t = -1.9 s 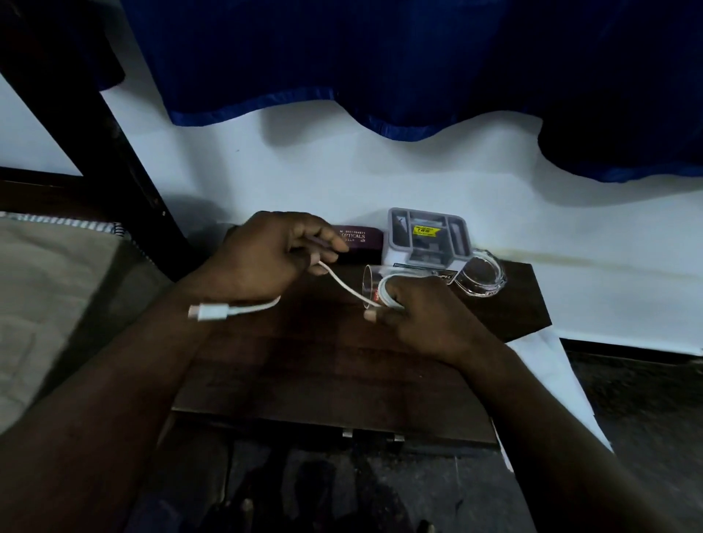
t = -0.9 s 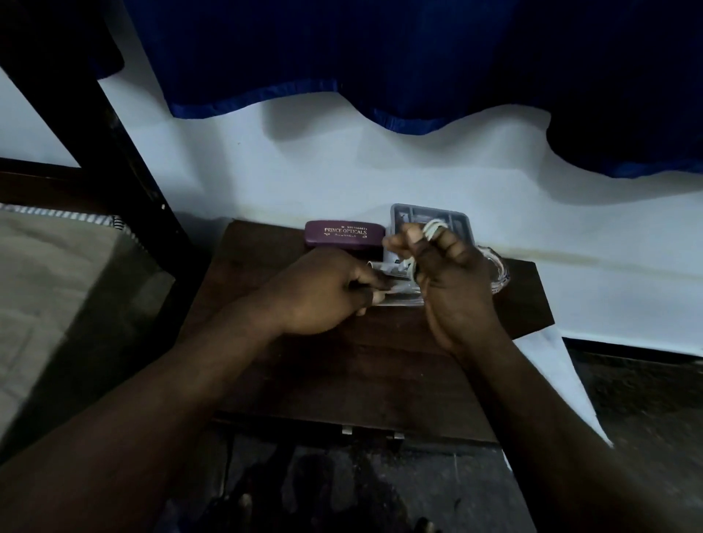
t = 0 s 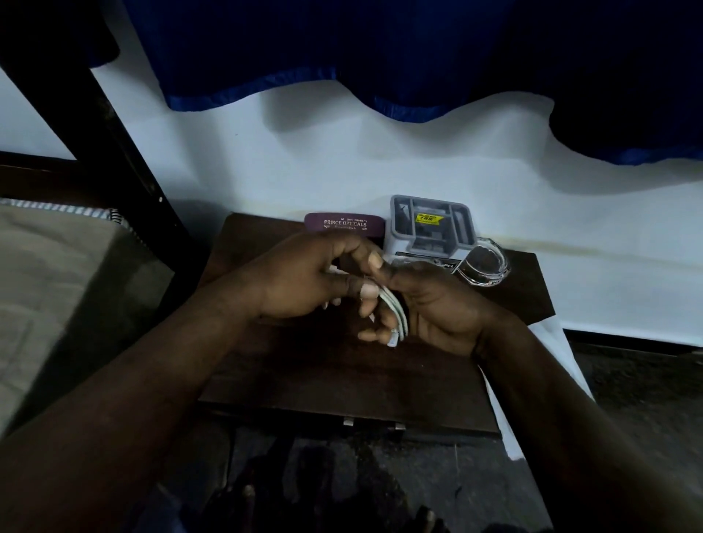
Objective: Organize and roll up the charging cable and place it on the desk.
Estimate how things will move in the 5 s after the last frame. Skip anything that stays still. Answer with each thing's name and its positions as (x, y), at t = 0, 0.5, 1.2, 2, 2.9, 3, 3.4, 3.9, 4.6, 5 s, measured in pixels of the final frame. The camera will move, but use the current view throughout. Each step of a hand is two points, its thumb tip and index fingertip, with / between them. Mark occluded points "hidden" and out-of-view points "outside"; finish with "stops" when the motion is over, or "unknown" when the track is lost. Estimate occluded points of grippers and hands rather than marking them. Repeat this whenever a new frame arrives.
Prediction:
white charging cable: (390, 308) (388, 263) (371, 291) (385, 264) (370, 266) (370, 268) (357, 254) (278, 243) (277, 230) (278, 229)
left hand: (373, 289)/(374, 276) (372, 246)/(369, 241) (366, 233)/(355, 238) (384, 260)/(387, 234) (346, 257)/(351, 249) (348, 270)/(352, 254) (334, 257)/(334, 224) (268, 244)/(266, 232) (282, 231)/(261, 225) (283, 238)/(261, 225)
right hand: (368, 263)/(360, 308) (362, 265)/(364, 265) (377, 273)/(370, 258) (396, 240)/(402, 232) (380, 247)/(391, 236) (379, 245)/(389, 236) (371, 235)/(377, 227) (340, 248)/(348, 233) (302, 258)/(307, 245) (302, 261)/(305, 247)

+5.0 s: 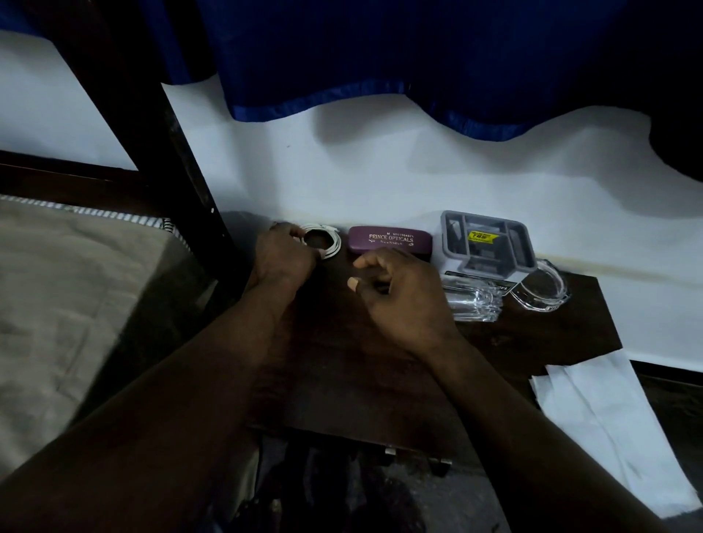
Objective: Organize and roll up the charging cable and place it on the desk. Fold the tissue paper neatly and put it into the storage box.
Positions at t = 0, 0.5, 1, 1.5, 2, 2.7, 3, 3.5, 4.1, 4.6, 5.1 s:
stack of white tissues: (613, 426) (613, 426) (613, 426) (613, 426) (643, 467) (647, 456) (637, 452) (628, 455) (635, 454) (633, 428) (644, 401)
left hand: (328, 251)/(307, 237) (371, 262)/(355, 225) (449, 320)/(435, 286) (503, 325)/(504, 299) (549, 412)/(540, 375) (581, 404)/(552, 374) (580, 388)/(565, 377) (573, 379)/(566, 359) (570, 363)/(560, 355) (568, 363)/(557, 343) (591, 350)/(614, 325)
right hand: (354, 280)/(358, 265) (393, 278)/(396, 261) (473, 307)/(472, 297) (548, 345)/(560, 341) (577, 386)/(586, 378) (661, 386)/(654, 384) (610, 409)/(629, 403) (599, 401)/(599, 392) (595, 393)/(596, 405) (659, 379)/(664, 393) (633, 393)/(640, 362)

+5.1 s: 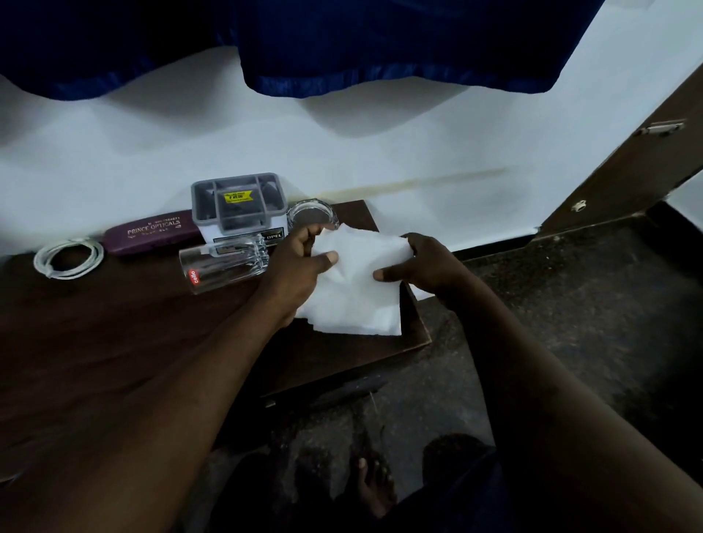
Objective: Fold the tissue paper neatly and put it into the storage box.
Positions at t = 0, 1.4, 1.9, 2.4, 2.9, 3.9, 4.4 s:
stack of white tissues: (354, 282) (350, 269) (353, 270) (354, 276) (357, 280) (352, 305) (348, 305)
left hand: (335, 259)/(336, 232) (303, 222)/(308, 228) (319, 235)/(320, 232) (311, 246)/(316, 242) (320, 216)/(326, 225) (347, 267)/(350, 248) (333, 252)/(340, 251)
right hand: (376, 279)/(385, 253) (363, 253)/(365, 242) (367, 252)/(367, 243) (370, 248)/(371, 252) (364, 253)/(367, 252) (352, 254)/(362, 249) (364, 252)/(368, 253)

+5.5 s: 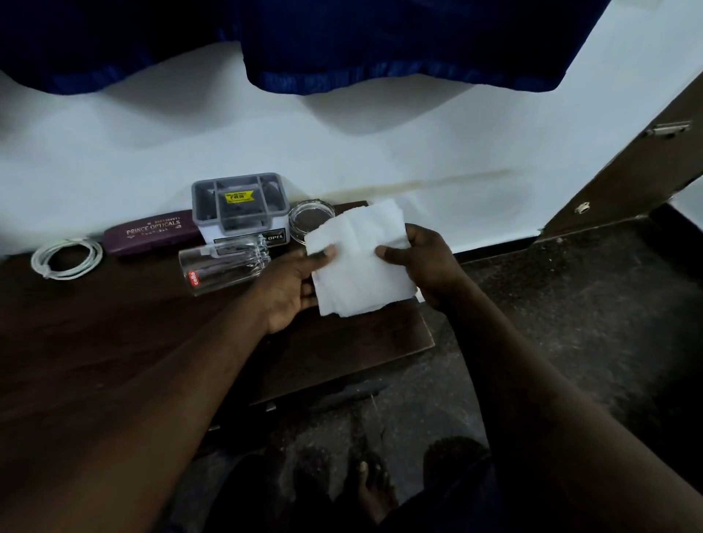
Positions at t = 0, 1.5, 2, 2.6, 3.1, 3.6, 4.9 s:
stack of white tissues: (359, 260) (343, 266) (393, 263) (414, 278) (415, 275) hidden (197, 403)
single white tissue: (420, 296) (420, 296) (420, 296) (420, 296) (435, 284) (431, 284) (208, 336)
left hand: (335, 251)/(336, 251) (338, 270)/(329, 257) (385, 260)/(379, 257) (418, 251)/(421, 247) (413, 254)/(419, 251) (418, 243)/(419, 239) (160, 354)/(164, 347)
right hand: (375, 251)/(378, 240) (355, 269)/(369, 257) (412, 272)/(418, 269) (433, 295)/(430, 298) (412, 306)/(418, 294) (420, 302)/(427, 297) (187, 302)/(213, 300)

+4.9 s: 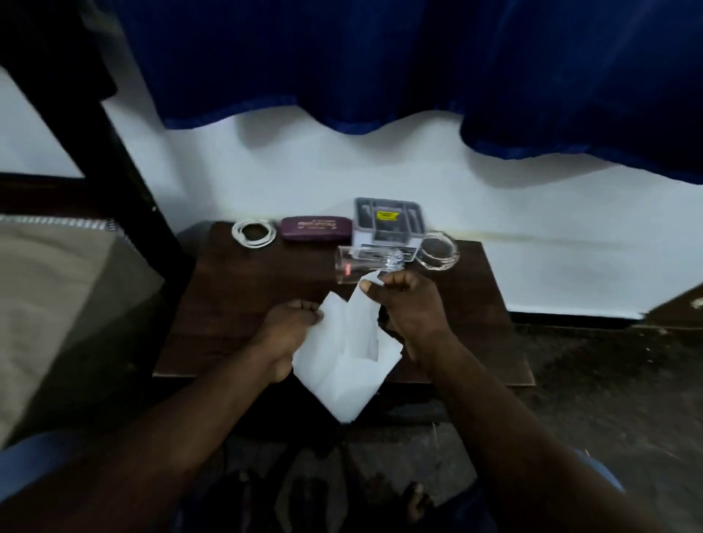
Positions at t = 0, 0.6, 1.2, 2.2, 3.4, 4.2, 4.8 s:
stack of white tissues: (338, 365) (289, 330) (302, 335) (305, 334) (306, 320) (311, 262) (309, 276)
single white tissue: (364, 315) (305, 286) (297, 298) (284, 300) hidden hidden hidden
left hand: (320, 319)/(325, 315) (272, 299)/(261, 288) (289, 271)/(294, 283) (305, 278)/(308, 288) (289, 306)/(272, 290) (291, 258)/(298, 243) (301, 266)/(300, 253)
right hand: (360, 285)/(375, 289) (309, 262)/(325, 268) (287, 270)/(302, 283) (301, 285)/(300, 294) (327, 296)/(343, 293) (343, 277)/(340, 254) (320, 273)/(330, 258)

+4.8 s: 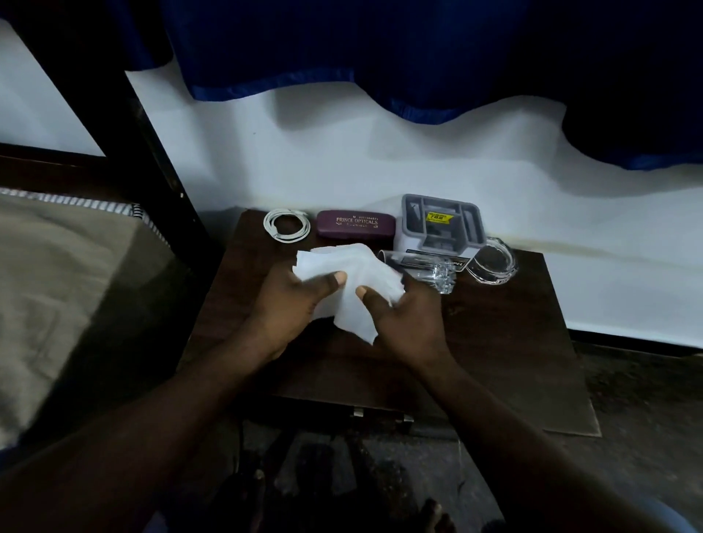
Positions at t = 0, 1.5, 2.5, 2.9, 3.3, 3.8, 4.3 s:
stack of white tissues: (349, 288) (408, 257) (403, 258) (407, 277) (400, 281) (407, 269) (360, 293)
left hand: (341, 275)/(341, 261) (394, 243)/(390, 237) (408, 221)/(413, 227) (374, 193)/(415, 231) (387, 210)/(398, 237) (391, 203)/(418, 231) (372, 283)/(373, 268)
right hand: (362, 286)/(374, 267) (424, 254)/(438, 242) (420, 247)/(431, 240) (424, 257)/(423, 261) (419, 256)/(407, 257) (410, 257)/(414, 243) (367, 285)/(374, 267)

